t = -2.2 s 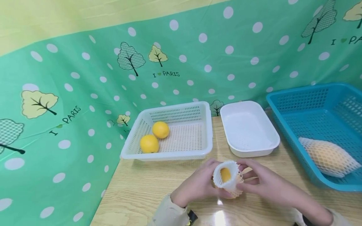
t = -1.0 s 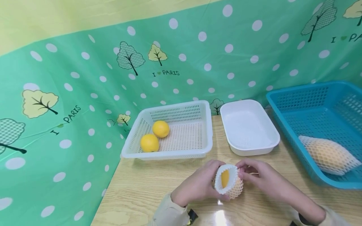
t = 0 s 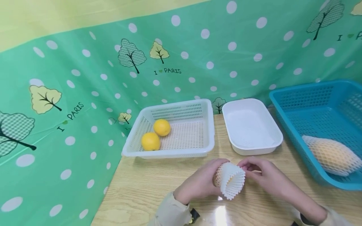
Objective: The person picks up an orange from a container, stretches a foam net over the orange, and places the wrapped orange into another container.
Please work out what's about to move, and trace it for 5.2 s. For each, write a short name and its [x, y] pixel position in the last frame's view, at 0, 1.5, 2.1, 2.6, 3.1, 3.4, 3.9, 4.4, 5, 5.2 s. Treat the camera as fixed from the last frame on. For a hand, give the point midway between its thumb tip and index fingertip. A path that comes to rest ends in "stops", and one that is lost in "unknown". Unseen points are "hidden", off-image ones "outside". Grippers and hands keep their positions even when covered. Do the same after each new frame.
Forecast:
left hand: [229, 180] [229, 184] [229, 186] [229, 187] [228, 188] [229, 187] [226, 181] stops
right hand: [239, 172] [240, 175] [229, 175] [233, 177] [235, 179] stops

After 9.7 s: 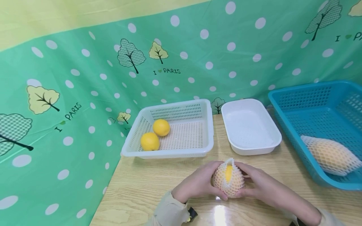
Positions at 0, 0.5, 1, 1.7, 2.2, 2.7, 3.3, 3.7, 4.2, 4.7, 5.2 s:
orange: [228, 180] [230, 178] [232, 175] [232, 165] [234, 166] [234, 165] [234, 164] [235, 164] [235, 167] [238, 166] [245, 160]
white foam net: [228, 180] [230, 178] [232, 174] [233, 164] [235, 166] [235, 165] [235, 164] [235, 164] [235, 167] [239, 166] [246, 160]
left hand: [228, 184] [230, 180] [230, 175] [232, 169] [228, 167] [225, 165] [228, 164] [230, 165] [231, 168] [227, 165] [223, 163]
right hand: [231, 180] [230, 178] [229, 173] [236, 161] [237, 159] [237, 158] [239, 157] [235, 163] [234, 169] [237, 168] [245, 163]

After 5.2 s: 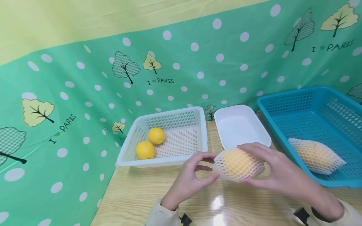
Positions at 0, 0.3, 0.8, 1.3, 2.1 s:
orange: [238, 163] [244, 158] [251, 154] [267, 146] [300, 133]
white foam net: [239, 163] [244, 158] [251, 154] [268, 146] [301, 133]
left hand: [217, 167] [212, 165] [197, 156] [189, 151] [182, 148]
right hand: [238, 166] [244, 162] [251, 157] [267, 149] [305, 132]

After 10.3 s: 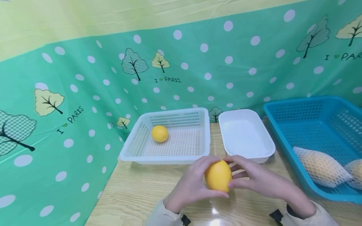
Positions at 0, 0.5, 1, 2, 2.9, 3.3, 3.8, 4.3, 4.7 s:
orange: [218, 176] [220, 183] [221, 187] [223, 189] stops
white foam net: hidden hidden hidden hidden [238, 145] [238, 145] [238, 145] [238, 141] [239, 136]
left hand: [224, 180] [226, 186] [227, 190] stops
right hand: [222, 172] [223, 181] [224, 186] [228, 150] [240, 147] [241, 146] [241, 143] [245, 138] [247, 135]

